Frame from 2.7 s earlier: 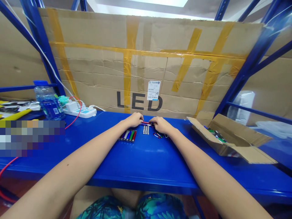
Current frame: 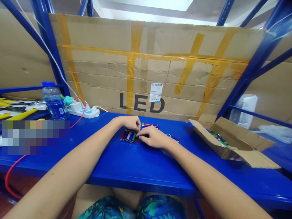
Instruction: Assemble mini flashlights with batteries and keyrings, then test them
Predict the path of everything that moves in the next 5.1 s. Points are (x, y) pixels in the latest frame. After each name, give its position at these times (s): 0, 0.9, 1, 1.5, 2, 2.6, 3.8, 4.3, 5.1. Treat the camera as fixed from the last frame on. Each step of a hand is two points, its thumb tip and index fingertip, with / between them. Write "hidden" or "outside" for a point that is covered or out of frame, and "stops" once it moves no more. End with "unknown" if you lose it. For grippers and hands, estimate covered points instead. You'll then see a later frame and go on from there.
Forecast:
red mini flashlight: (136, 138) (149, 135) (151, 137) (166, 152) (163, 130) (160, 120) (161, 122) (158, 124) (158, 124)
left hand: (137, 131)/(138, 133) (145, 127)/(147, 128) (146, 129)/(148, 131) (149, 134)/(149, 137) (147, 134)/(151, 138) (146, 136)/(145, 135) (151, 134)/(152, 135) (148, 134)/(148, 135) (155, 123)/(157, 124)
right hand: (141, 137)/(135, 139) (153, 145)/(150, 139) (156, 148)/(152, 143) (168, 154)/(161, 151) (167, 134)/(165, 135) (157, 122)/(159, 126) (159, 125)/(156, 124) (158, 126)/(154, 126) (155, 128)/(154, 128)

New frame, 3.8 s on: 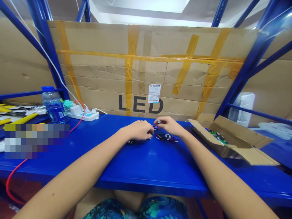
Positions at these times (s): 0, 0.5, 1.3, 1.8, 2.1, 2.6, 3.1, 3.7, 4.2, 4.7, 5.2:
red mini flashlight: (160, 122) (157, 124) (157, 124) (158, 123) (158, 124) (156, 124) (155, 124) (142, 114) (141, 112) (149, 119) (150, 119)
flashlight end cap: hidden hidden hidden hidden hidden hidden hidden hidden (146, 124) (154, 118) (155, 120)
left hand: (150, 135)/(151, 136) (147, 135)/(147, 135) (154, 124)/(155, 125) (149, 139)/(151, 142) (147, 137)/(147, 141) (152, 125)/(153, 126) (153, 124)/(155, 123) (142, 112)/(144, 111) (143, 112)/(145, 111) (152, 121)/(154, 121) (152, 120)/(154, 121)
right hand: (158, 125)/(155, 125) (157, 127)/(153, 127) (154, 128)/(153, 128) (156, 127)/(153, 127) (155, 128)/(153, 128) (155, 128)/(153, 129) (152, 128)/(152, 129) (146, 127)/(143, 126) (147, 124)/(145, 125) (155, 118)/(155, 118) (154, 120)/(155, 122)

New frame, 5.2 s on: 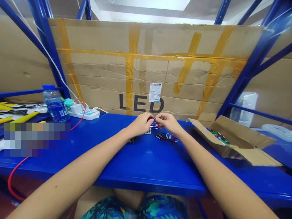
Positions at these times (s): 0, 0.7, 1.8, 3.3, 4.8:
right hand: (154, 119)/(156, 121) (154, 120)/(158, 123) (153, 122)/(157, 125) (153, 120)/(159, 124) (156, 119)/(163, 121)

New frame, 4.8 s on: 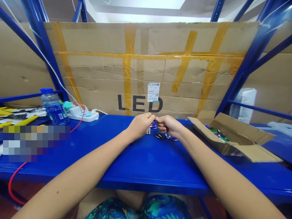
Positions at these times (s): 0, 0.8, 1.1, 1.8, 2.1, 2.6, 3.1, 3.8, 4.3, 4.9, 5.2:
red mini flashlight: (153, 121) (148, 115) (148, 115) (148, 116) (147, 117) (149, 116) (151, 116) (152, 115) (151, 118) stops
carabiner keyring: (159, 136) (154, 139) (153, 140) (156, 120) (156, 120) (157, 118) (157, 117) (161, 115) hidden hidden hidden
flashlight end cap: (156, 121) (152, 114) (152, 115) hidden hidden hidden hidden hidden hidden hidden hidden
left hand: (151, 120)/(152, 122) (150, 117)/(149, 117) (150, 117)/(150, 117) (154, 118)/(149, 122) (153, 118)/(147, 122) (151, 118)/(152, 116) (150, 119)/(151, 118) (148, 116)/(150, 115) (150, 119)/(153, 118) (137, 102)/(147, 108) (137, 102)/(146, 109)
right hand: (154, 119)/(161, 121) (156, 142)/(156, 142) (155, 143)/(154, 144) (155, 117)/(159, 119) (155, 117)/(159, 118) (157, 118)/(160, 119) (157, 117)/(158, 119) (162, 113)/(158, 114) (154, 118)/(153, 122) (156, 119)/(157, 121) (155, 119)/(155, 122)

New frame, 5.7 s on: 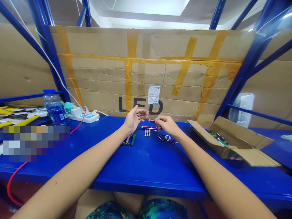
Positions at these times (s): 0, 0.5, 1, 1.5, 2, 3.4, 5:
red mini flashlight: (153, 121) (153, 121) (153, 121) (154, 121) (155, 121) (151, 120) (148, 126)
left hand: (137, 104)/(146, 111) (135, 103)/(147, 110) (135, 103)/(148, 110) (135, 103)/(148, 110) (135, 103)/(148, 111) (152, 121)/(153, 119) (146, 125)/(146, 126)
right hand: (156, 121)/(155, 124) (155, 121)/(155, 125) (157, 121)/(156, 124) (157, 121)/(157, 123) (156, 120)/(159, 123) (153, 120)/(152, 122) (153, 125)/(150, 127)

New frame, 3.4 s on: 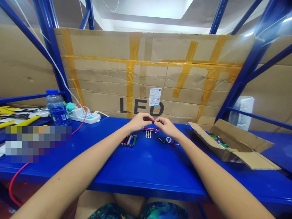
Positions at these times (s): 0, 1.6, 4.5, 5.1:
red mini flashlight: (153, 122) (149, 128) hidden (152, 128)
green mini flashlight: (134, 141) (134, 141) hidden (149, 135)
left hand: (154, 123)/(154, 121) (147, 127)/(147, 128) (163, 138)/(163, 138) (136, 134)/(136, 135)

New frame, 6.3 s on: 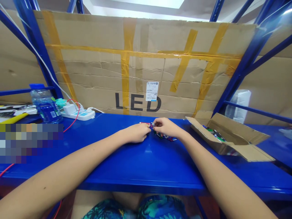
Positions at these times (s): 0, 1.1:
left hand: (145, 134)/(145, 138) (149, 127)/(150, 128)
right hand: (155, 130)/(154, 129) (153, 133)/(148, 131)

